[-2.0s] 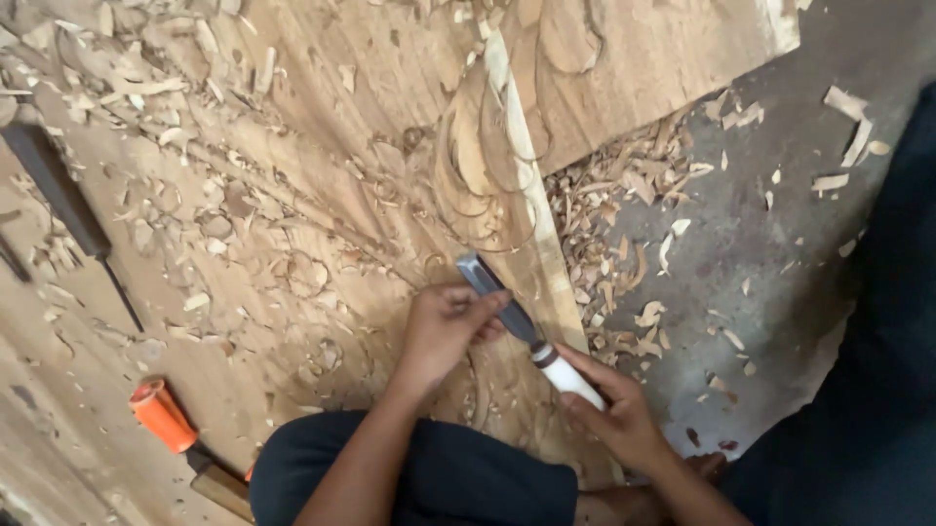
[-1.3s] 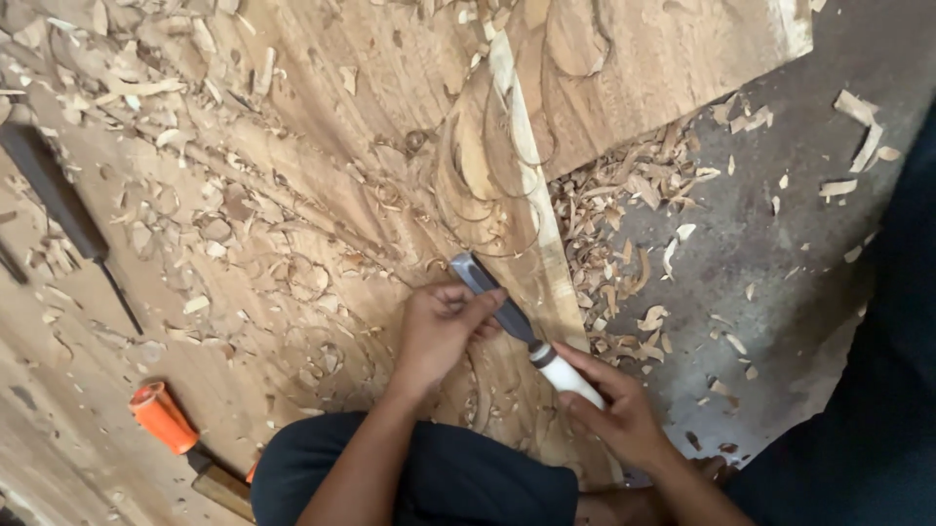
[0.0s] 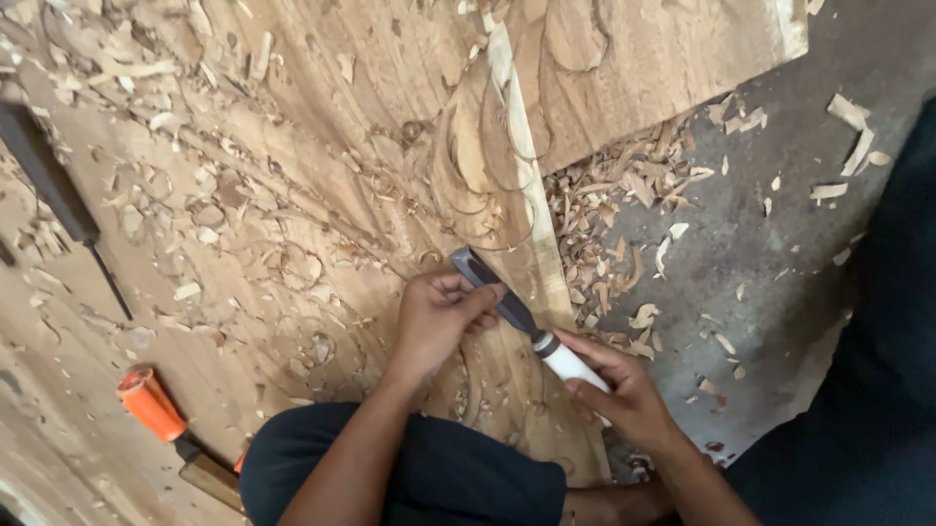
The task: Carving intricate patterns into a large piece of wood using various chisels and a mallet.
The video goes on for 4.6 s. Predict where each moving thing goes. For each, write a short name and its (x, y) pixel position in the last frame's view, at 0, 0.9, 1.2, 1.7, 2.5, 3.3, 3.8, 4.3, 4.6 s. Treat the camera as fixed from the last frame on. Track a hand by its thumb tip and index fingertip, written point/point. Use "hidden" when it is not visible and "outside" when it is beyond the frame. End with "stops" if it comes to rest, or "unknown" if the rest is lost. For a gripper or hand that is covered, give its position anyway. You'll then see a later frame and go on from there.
white-handled chisel: (534, 332) (598, 290) (533, 326) (538, 321) (519, 318) (455, 311) (561, 319) (491, 334) (484, 330)
left hand: (497, 292)/(499, 297) (416, 253)/(398, 220) (498, 290)/(501, 302) (504, 290)/(506, 299) (481, 279)/(484, 282) (411, 291)/(415, 284) (451, 310)/(451, 304) (482, 323)/(474, 338) (476, 315)/(473, 327)
right hand: (569, 388)/(558, 335) (614, 357)/(624, 300) (566, 376)/(555, 327) (580, 374)/(566, 324) (552, 372)/(544, 320) (498, 378)/(497, 324) (581, 382)/(583, 325) (527, 394)/(524, 336) (519, 391)/(517, 331)

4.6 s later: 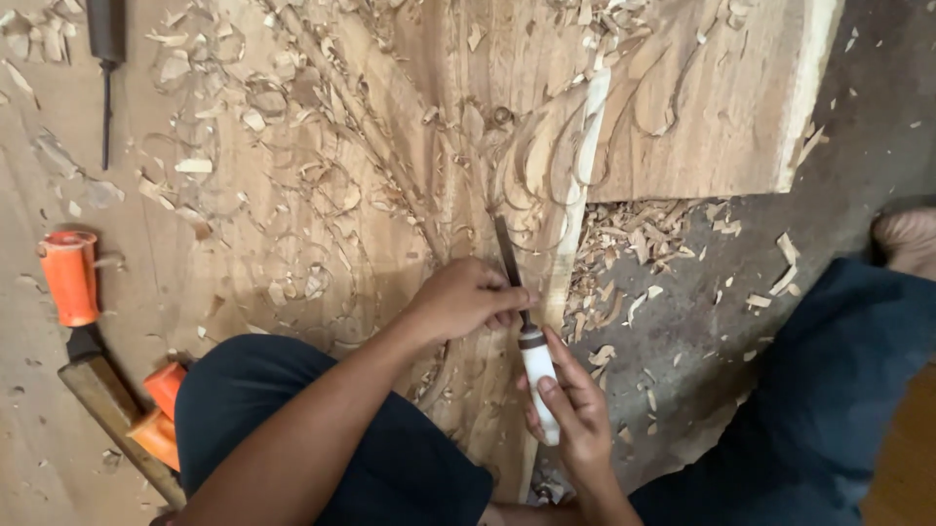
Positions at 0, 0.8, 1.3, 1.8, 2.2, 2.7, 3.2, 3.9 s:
white-handled chisel: (526, 321) (479, 295) (528, 315) (522, 320) (516, 316) (518, 315) (514, 312) (579, 318)
left hand: (535, 304)/(515, 316) (486, 265)/(476, 283) (528, 288)/(507, 313) (530, 283)/(509, 309) (521, 277)/(509, 300) (524, 275)/(507, 302) (518, 276)/(498, 303) (555, 306)/(574, 292)
right hand: (544, 383)/(548, 333) (518, 349)/(508, 295) (542, 370)/(546, 323) (531, 376)/(539, 327) (522, 374)/(535, 323) (526, 374)/(540, 324) (538, 370)/(533, 318) (637, 381)/(601, 314)

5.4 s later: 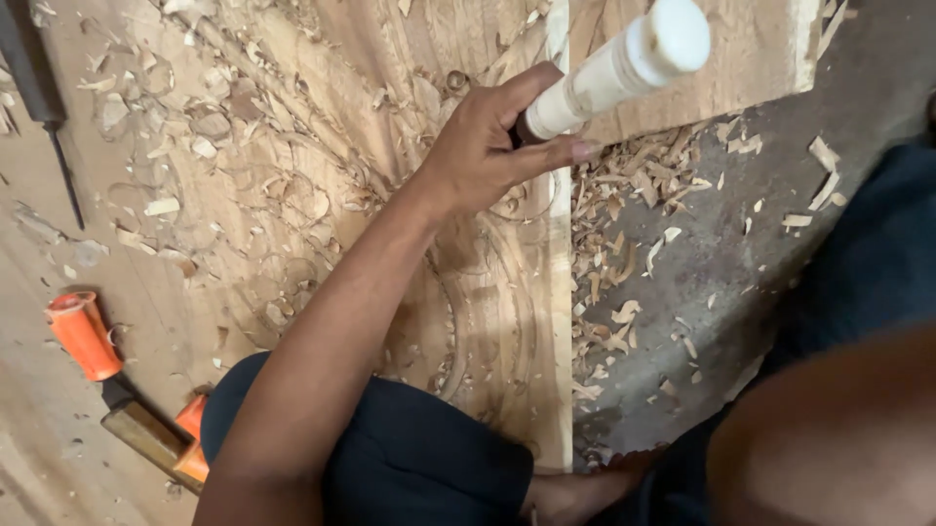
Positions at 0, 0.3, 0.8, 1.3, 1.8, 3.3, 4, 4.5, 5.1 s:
white-handled chisel: (585, 91) (586, 108) (524, 58) (579, 92) (583, 100) (533, 275) (533, 280) (518, 268) (510, 256)
left hand: (589, 157)/(586, 110) (577, 168)/(574, 126) (542, 106)/(557, 67) (576, 146)/(587, 114) (583, 156)/(590, 121) (504, 228)/(509, 248) (503, 232)/(505, 243) (479, 217)/(484, 221) (486, 220)/(491, 229)

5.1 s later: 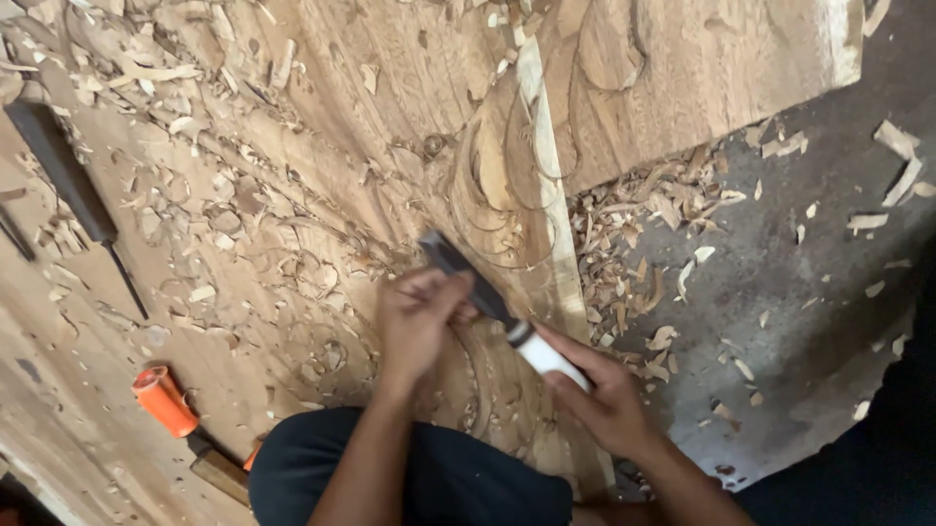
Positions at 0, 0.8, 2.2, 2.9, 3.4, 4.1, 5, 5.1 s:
white-handled chisel: (507, 320) (507, 325) (530, 328) (515, 329) (507, 323) (486, 305) (532, 343) (540, 352)
left hand: (476, 290)/(482, 298) (464, 284)/(471, 290) (486, 285)/(490, 304) (500, 295)/(485, 329) (483, 284)/(477, 331) (474, 280)/(479, 316) (515, 293)/(506, 307) (513, 294)/(502, 311)
right hand: (556, 389)/(550, 336) (551, 386)/(542, 331) (565, 386)/(557, 333) (553, 389)/(549, 336) (548, 375)/(538, 322) (528, 354)/(519, 299) (547, 405)/(560, 354) (552, 403)/(564, 354)

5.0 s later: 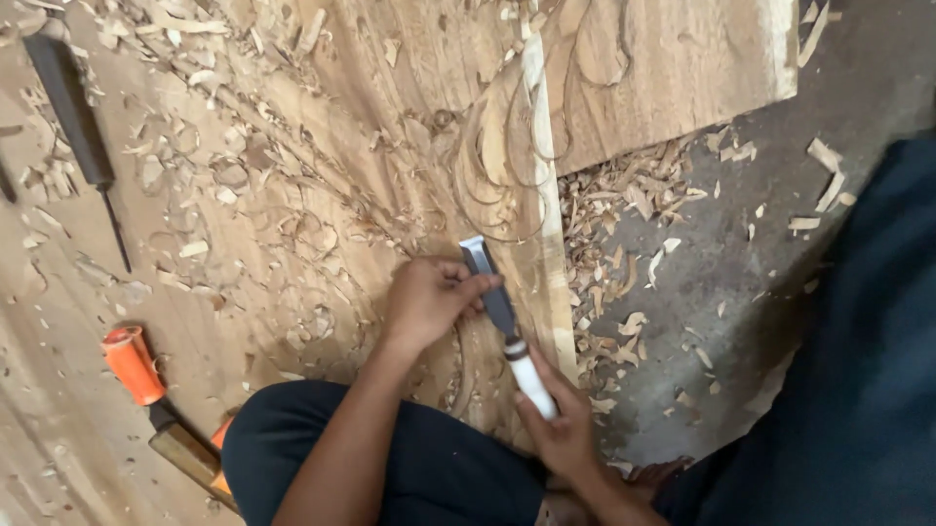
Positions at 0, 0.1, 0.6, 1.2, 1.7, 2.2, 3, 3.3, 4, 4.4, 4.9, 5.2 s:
white-handled chisel: (509, 332) (516, 341) (482, 310) (513, 341) (507, 334) (525, 347) (513, 333) (482, 305) (524, 332) (493, 311) (511, 327) (486, 306)
left hand: (495, 280)/(486, 295) (494, 282)/(482, 298) (448, 254)/(455, 262) (496, 293)/(491, 311) (474, 278)/(479, 288) (491, 296)/(492, 306) (482, 282)/(480, 299) (450, 262)/(453, 269) (485, 284)/(487, 295) (455, 265)/(459, 274) (473, 277)/(478, 290) (447, 263)/(454, 269)
right hand: (521, 396)/(535, 346) (525, 394)/(538, 346) (500, 367)/(509, 319) (528, 410)/(539, 365) (520, 388)/(527, 342) (542, 411)/(548, 360) (533, 399)/(536, 348) (511, 377)/(513, 323) (552, 397)/(546, 342) (521, 374)/(519, 322) (534, 387)/(534, 335) (513, 367)/(513, 314)

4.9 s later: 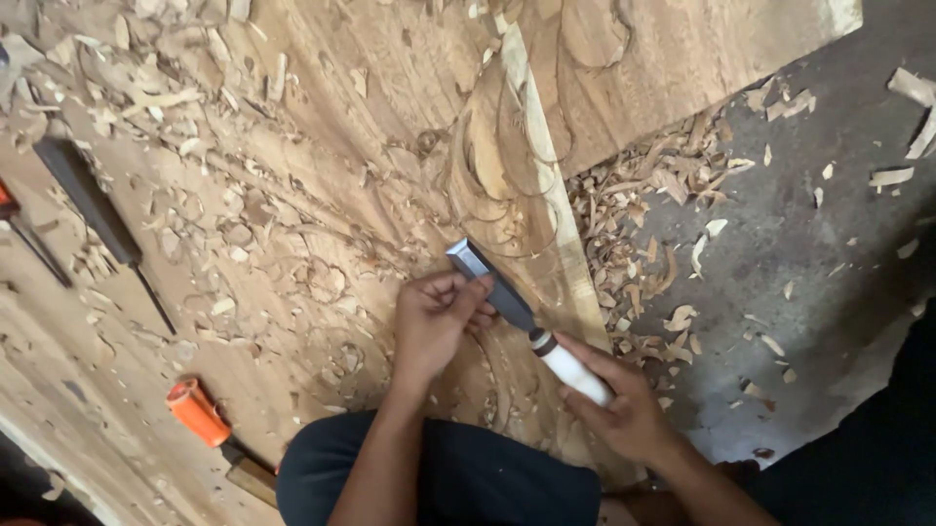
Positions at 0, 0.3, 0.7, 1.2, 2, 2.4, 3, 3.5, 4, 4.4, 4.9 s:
white-handled chisel: (532, 329) (500, 312) (518, 326) (533, 320) (507, 312) (534, 317) (514, 305) (521, 319) (521, 322) (494, 316) (500, 321)
left hand: (483, 280)/(491, 292) (451, 269)/(461, 274) (469, 274)/(477, 290) (482, 276)/(492, 283) (455, 267)/(464, 279) (479, 275)/(487, 284) (462, 262)/(471, 271) (476, 274)/(483, 287) (469, 272)/(479, 286) (443, 267)/(452, 272) (449, 271)/(456, 278)
right hand: (565, 390)/(560, 334) (537, 375)/(531, 317) (547, 384)/(547, 324) (570, 384)/(563, 323) (548, 378)/(541, 317) (573, 383)/(563, 322) (555, 372)/(546, 311) (559, 387)/(552, 326) (553, 389)/(550, 327) (533, 380)/(523, 320) (537, 386)/(532, 327)

